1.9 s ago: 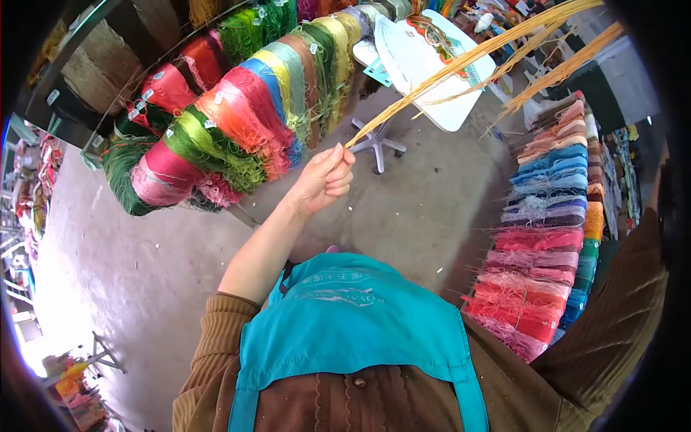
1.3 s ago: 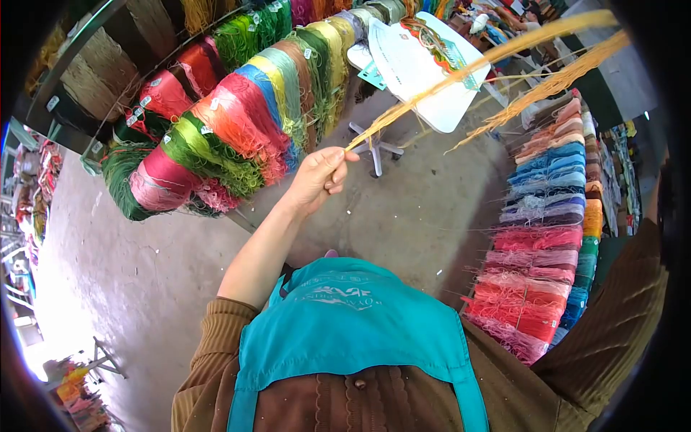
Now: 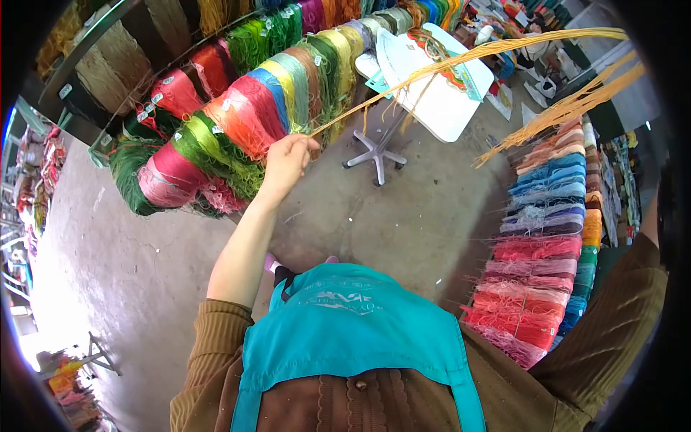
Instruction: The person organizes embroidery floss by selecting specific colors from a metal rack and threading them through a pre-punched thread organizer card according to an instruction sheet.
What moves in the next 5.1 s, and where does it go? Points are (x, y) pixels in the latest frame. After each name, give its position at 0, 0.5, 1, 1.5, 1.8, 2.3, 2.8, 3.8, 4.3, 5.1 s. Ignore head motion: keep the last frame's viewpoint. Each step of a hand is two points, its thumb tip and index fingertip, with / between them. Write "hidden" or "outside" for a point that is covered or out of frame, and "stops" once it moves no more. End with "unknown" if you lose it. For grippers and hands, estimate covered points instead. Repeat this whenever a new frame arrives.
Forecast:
golden yellow floss bundle: (529, 40) (561, 87) (544, 184) (466, 174) (437, 141) (409, 70) (482, 75) (513, 137) (499, 108) (476, 95)
teal organizer card with threads: (453, 63) (453, 63) (453, 63) (453, 63) (453, 63) (453, 63) (453, 63) (453, 63) (453, 63) (465, 73)
left hand: (304, 140)/(316, 147) (243, 144)/(242, 148) (167, 265)/(169, 262) (413, 183)/(404, 202) (363, 56)/(375, 71) (289, 178)/(294, 182) (313, 187)/(320, 189) (511, 139)/(511, 137) (494, 104)/(490, 105) (471, 96)/(467, 97)

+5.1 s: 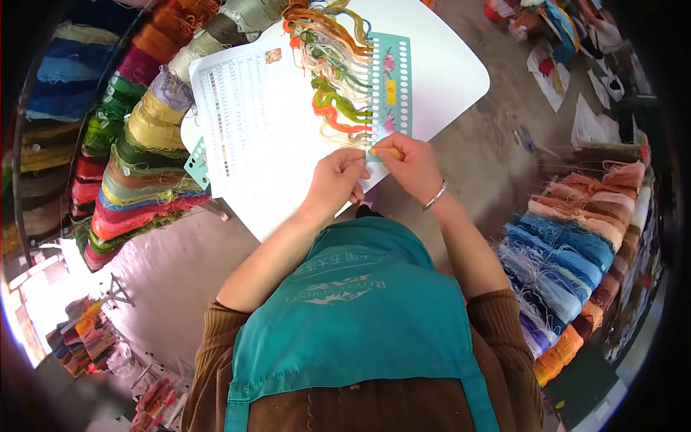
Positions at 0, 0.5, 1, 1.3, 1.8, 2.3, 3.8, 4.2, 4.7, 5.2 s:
golden yellow floss bundle: (389, 152) (395, 151) (353, 150) (349, 150) (352, 148) (349, 149) (364, 152) (340, 144) (253, 162) (280, 159)
left hand: (361, 163)/(364, 158) (371, 151)/(377, 153) (332, 149)/(334, 156) (336, 145)/(339, 152) (342, 144)/(349, 149) (341, 150)/(341, 154) (373, 158)/(376, 150) (305, 142)/(308, 141) (173, 142)/(177, 142) (264, 155)/(259, 143)
right hand: (382, 153)/(383, 150) (385, 151)/(387, 145) (374, 158)/(377, 149) (371, 153)/(376, 146) (361, 154)/(378, 147) (366, 154)/(376, 144) (363, 148)/(366, 139) (358, 147)/(366, 142) (356, 155)/(368, 145) (383, 153)/(379, 137)

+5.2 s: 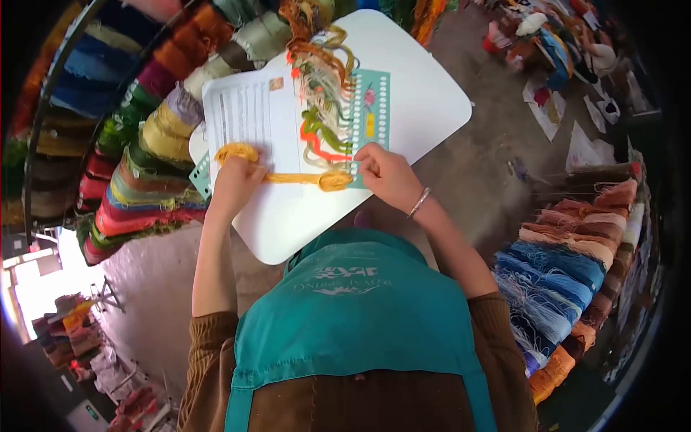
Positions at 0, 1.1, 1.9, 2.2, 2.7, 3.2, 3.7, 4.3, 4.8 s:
golden yellow floss bundle: (275, 177) (298, 170) (292, 169) (274, 171) (263, 179) (247, 162) (248, 164) (246, 168) (228, 162)
teal organizer card with threads: (370, 121) (370, 122) (374, 120) (371, 120) (363, 121) (366, 120) (369, 121) (369, 122) (352, 150)
left hand: (261, 172)/(258, 161) (299, 178)/(296, 166) (285, 177)/(285, 166) (256, 176)/(255, 166) (241, 184)/(237, 177) (318, 184)/(324, 168) (331, 181)/(335, 174) (330, 180)/(333, 173) (292, 154)/(302, 153)
right hand: (366, 175)/(363, 161) (365, 174)/(362, 169) (356, 178)/(352, 167) (353, 179)/(346, 166) (344, 180)/(340, 175) (343, 188)/(339, 166) (344, 186)/(343, 169) (343, 187)/(341, 169) (334, 147)/(316, 136)

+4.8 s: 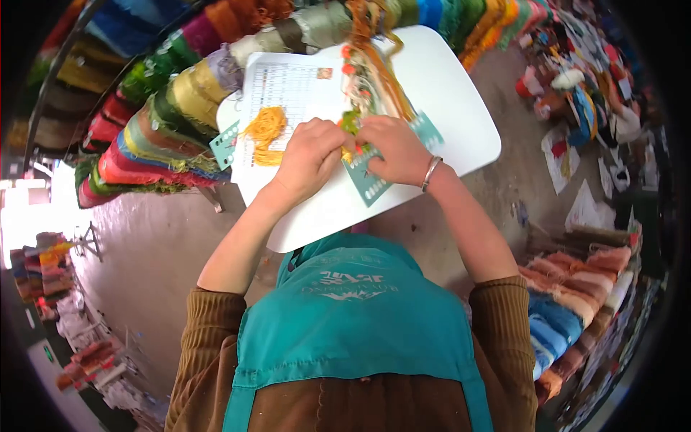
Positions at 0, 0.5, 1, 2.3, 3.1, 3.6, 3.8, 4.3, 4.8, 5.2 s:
golden yellow floss bundle: (267, 138) (335, 78) (528, 0) (396, 56) (397, 55) (399, 55) (397, 57) stops
teal organizer card with threads: (391, 160) outside hidden (326, 114) (329, 112) (333, 111) (317, 119) (103, 154) stops
printed instruction sheet: (286, 99) (286, 99) (286, 99) (286, 99) (286, 99) (286, 99) (286, 99) (279, 127) (320, 123) (320, 123)
left hand: (336, 149)/(347, 150) (270, 161)/(265, 143) (281, 168)/(271, 147) (263, 168)/(257, 153) (274, 168)/(272, 149) (275, 170)/(275, 150) (273, 172)/(273, 155) (88, 192)/(83, 180) unknown
right hand: (375, 153)/(359, 137) outside unknown

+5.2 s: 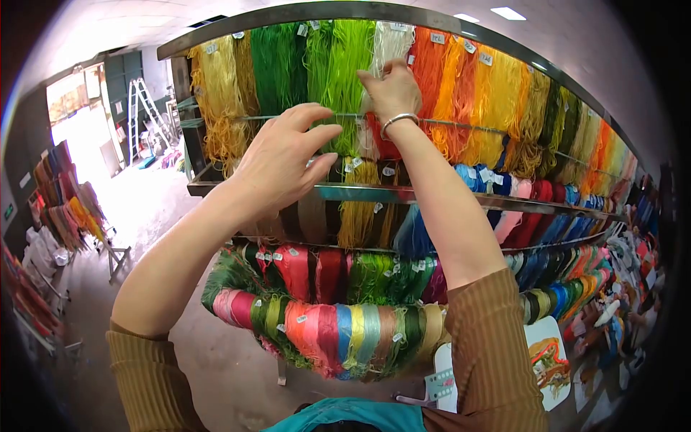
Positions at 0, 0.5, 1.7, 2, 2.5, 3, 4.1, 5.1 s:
white floss strands: hidden (386, 74) (363, 240) (396, 354) (366, 290) (388, 223) (344, 174) (363, 240)
left hand: (328, 155)/(335, 127) (361, 40)/(377, 23) (363, 31)/(376, 20) (362, 30)/(376, 20) (361, 29)/(373, 22) (365, 29)/(379, 18) stops
right hand: (365, 75)/(387, 72) (383, 67)/(385, 66) (355, 269)/(348, 272) (359, 423)/(358, 425) (412, 241)/(409, 242) (382, 90)/(395, 93) (343, 179)/(337, 183) (375, 149)/(392, 146)

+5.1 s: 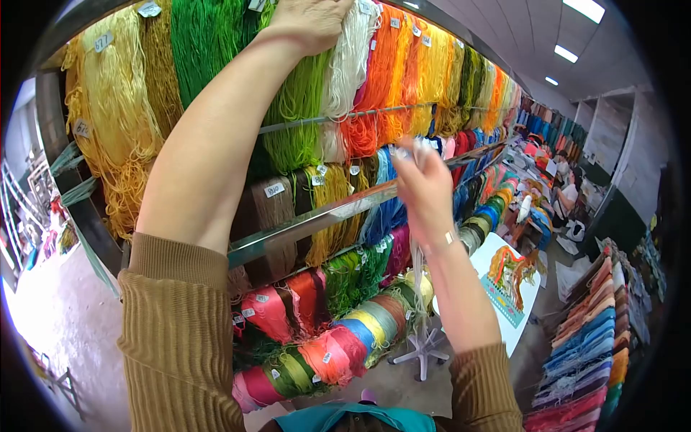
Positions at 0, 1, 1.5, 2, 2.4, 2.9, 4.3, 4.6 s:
white floss strands: (417, 254) (394, 208) (391, 208) (390, 208) (384, 210) (381, 268) (499, 378) (504, 375)
left hand: (343, 10)/outside (341, 16)/outside (342, 13)/outside (345, 11)/(345, 0) (343, 13)/outside (340, 15)/outside (492, 376)/(499, 366) (505, 352)/(511, 350)
right hand: (395, 155)/(398, 146) (372, 67)/(371, 74) (361, 65)/(360, 67) (368, 67)/(376, 71) (366, 75)/(360, 77) (387, 309)/(384, 313) (504, 393)/(491, 383) (505, 397)/(495, 390)

